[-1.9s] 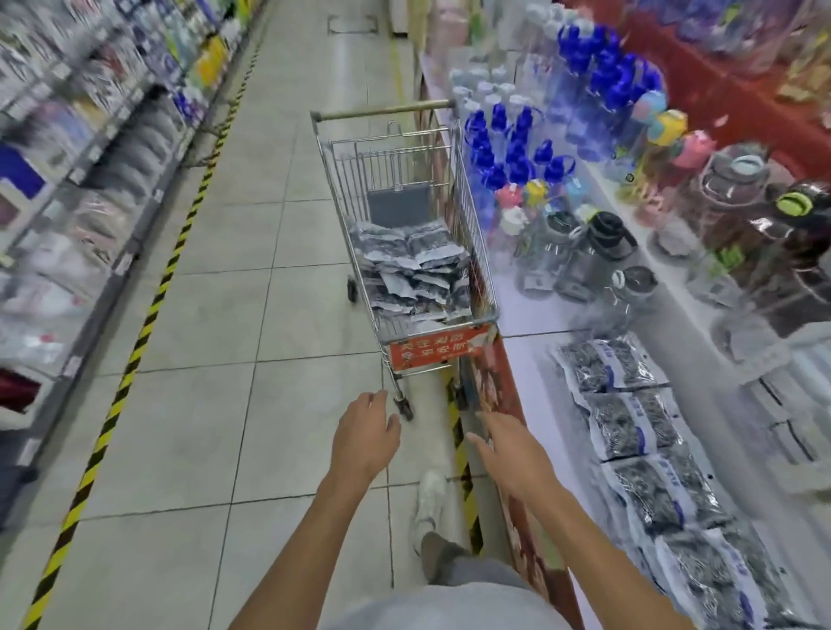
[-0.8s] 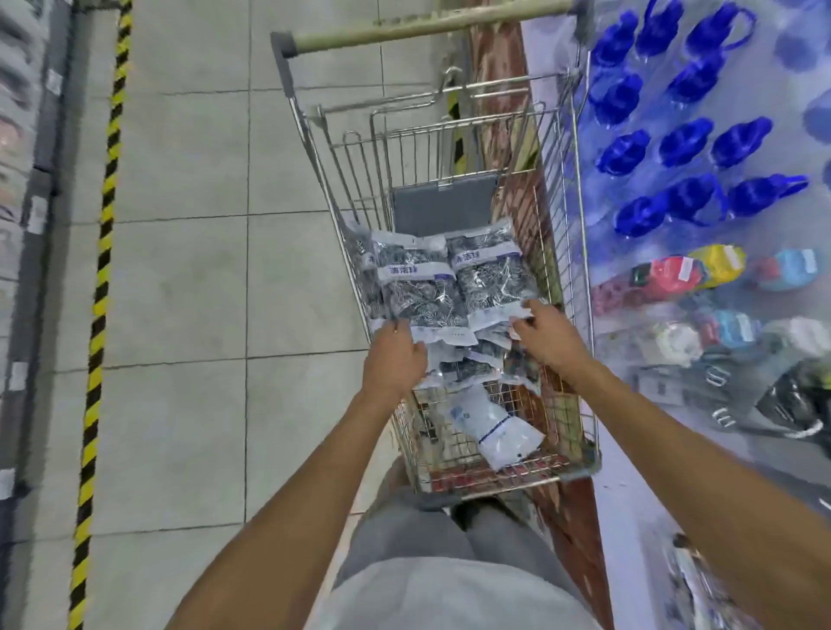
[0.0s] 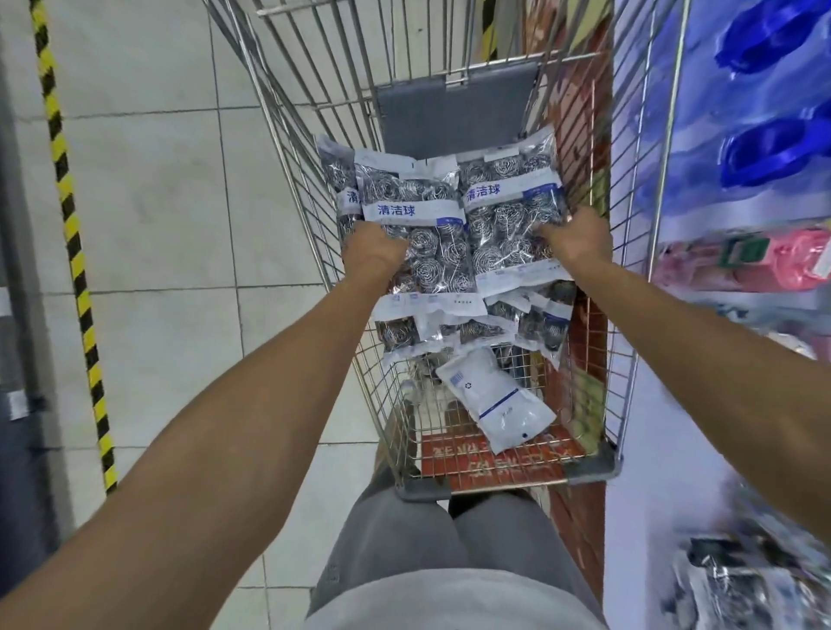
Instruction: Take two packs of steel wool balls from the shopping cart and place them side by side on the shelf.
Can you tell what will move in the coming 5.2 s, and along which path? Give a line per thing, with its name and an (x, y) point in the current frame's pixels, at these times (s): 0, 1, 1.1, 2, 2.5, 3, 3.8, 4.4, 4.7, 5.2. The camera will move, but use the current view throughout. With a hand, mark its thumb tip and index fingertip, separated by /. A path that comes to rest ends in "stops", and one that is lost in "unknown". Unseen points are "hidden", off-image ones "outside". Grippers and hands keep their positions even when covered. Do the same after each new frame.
large steel wool pack: (415, 236) (397, 311) (387, 314) (450, 474) outside outside outside outside outside outside
large steel wool pack: (514, 214) (533, 311) (543, 332) outside outside outside outside outside outside outside
left hand: (405, 239)/(382, 245) (389, 356)/(375, 330) (377, 382)/(365, 350) outside/(412, 629) outside outside outside outside outside outside
right hand: (535, 223)/(561, 229) (546, 349)/(575, 297) (570, 375)/(593, 324) outside outside outside outside outside outside outside

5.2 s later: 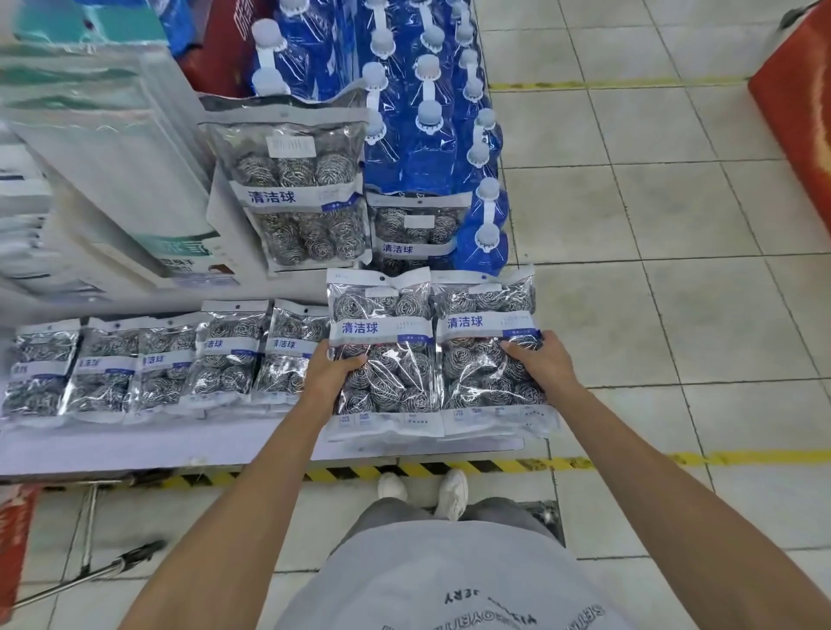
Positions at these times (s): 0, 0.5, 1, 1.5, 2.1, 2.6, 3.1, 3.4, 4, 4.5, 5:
large steel wool pack: (491, 348) (491, 349) (493, 351) (500, 324) stops
left hand: (367, 356)/(342, 339) (365, 360)/(342, 345) (355, 377)/(346, 373) (239, 534)/(218, 528) outside outside outside outside outside outside outside
right hand: (502, 341)/(526, 333) (506, 347)/(532, 341) (501, 368)/(504, 344) (320, 481)/(309, 446) outside outside outside outside outside outside outside

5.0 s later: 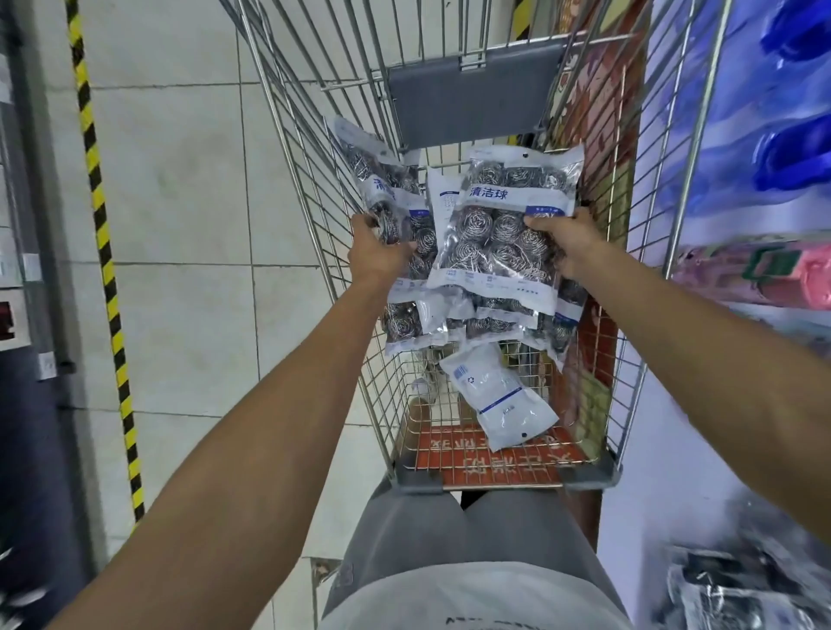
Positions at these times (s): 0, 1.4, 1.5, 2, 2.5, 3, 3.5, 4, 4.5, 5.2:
large steel wool pack: (387, 201) (447, 485) (483, 547) outside outside outside outside outside outside outside
large steel wool pack: (509, 226) (581, 590) outside outside outside outside outside outside outside outside
left hand: (410, 249)/(375, 225) outside/(405, 601) outside outside outside outside outside outside outside outside
right hand: (520, 221)/(546, 209) outside outside outside outside outside outside outside outside outside

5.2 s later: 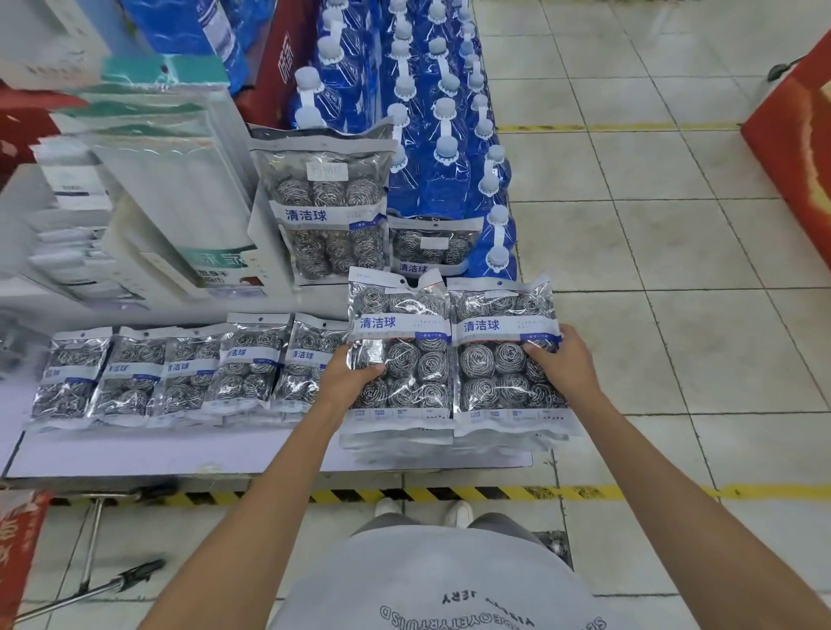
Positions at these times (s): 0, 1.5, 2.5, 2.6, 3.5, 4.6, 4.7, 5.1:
large steel wool pack: (400, 348) (292, 448) hidden hidden hidden hidden hidden hidden
left hand: (383, 364)/(354, 342) outside outside outside outside outside outside outside
right hand: (526, 347)/(546, 332) (14, 628)/(15, 597) outside outside outside outside outside outside

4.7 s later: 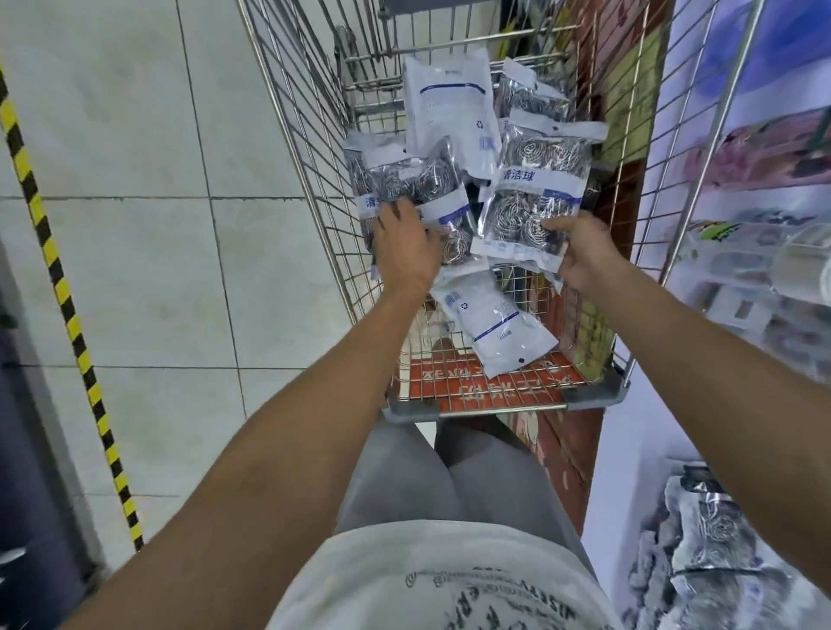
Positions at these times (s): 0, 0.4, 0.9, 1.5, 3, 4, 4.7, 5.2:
small steel wool pack: (426, 208) (425, 210) (427, 238) (423, 359) (771, 588) (773, 551) (784, 559) (784, 559)
small steel wool pack: (536, 192) (536, 195) (549, 231) (584, 498) outside outside outside outside
left hand: (434, 226)/(404, 205) (432, 222)/(373, 220) (439, 239)/(400, 217) (418, 359)/(400, 298) (778, 629)/(781, 578) (788, 588)/(794, 535) outside/(659, 607) (451, 566)/(450, 516)
right hand: (533, 233)/(546, 221) (531, 211)/(546, 215) (546, 262)/(562, 234) (586, 515)/(597, 483) outside outside outside outside/(590, 621)

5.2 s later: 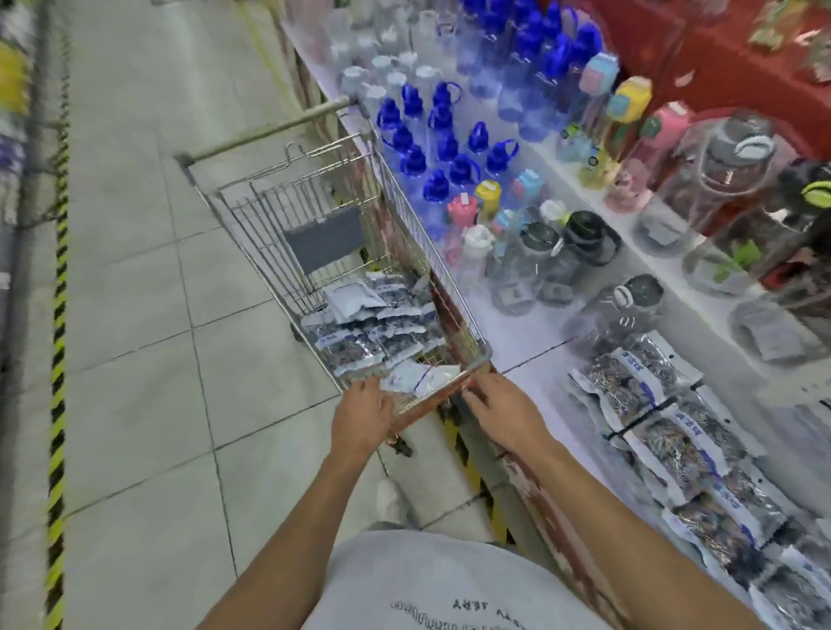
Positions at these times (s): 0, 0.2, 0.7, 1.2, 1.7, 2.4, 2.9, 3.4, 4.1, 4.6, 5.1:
small steel wool pack: (352, 300) (352, 300) (352, 300) (341, 294) (346, 309) (354, 303) (333, 309) (327, 295) (381, 317) (494, 418) (614, 542)
small steel wool pack: (390, 287) (390, 287) (390, 287) (382, 290) (389, 300) (381, 306) (369, 306) (389, 294) (455, 357) (571, 502) outside
left hand: (386, 394)/(380, 381) (353, 372)/(347, 366) (336, 316)/(332, 324) (353, 284)/(338, 292) (363, 291)/(328, 297) (331, 282)/(340, 300) (336, 293)/(337, 297) (326, 285)/(325, 284) (353, 324)/(363, 310) (490, 432)/(488, 418) (646, 601)/(632, 575)
right hand: (466, 390)/(464, 378) (423, 357)/(429, 349) (386, 288)/(395, 291) (378, 274)/(385, 276) (373, 291)/(388, 286) (361, 295)/(376, 282) (361, 296)/(372, 275) (380, 267)/(392, 261) (441, 333)/(462, 326) (580, 504)/(609, 506) outside

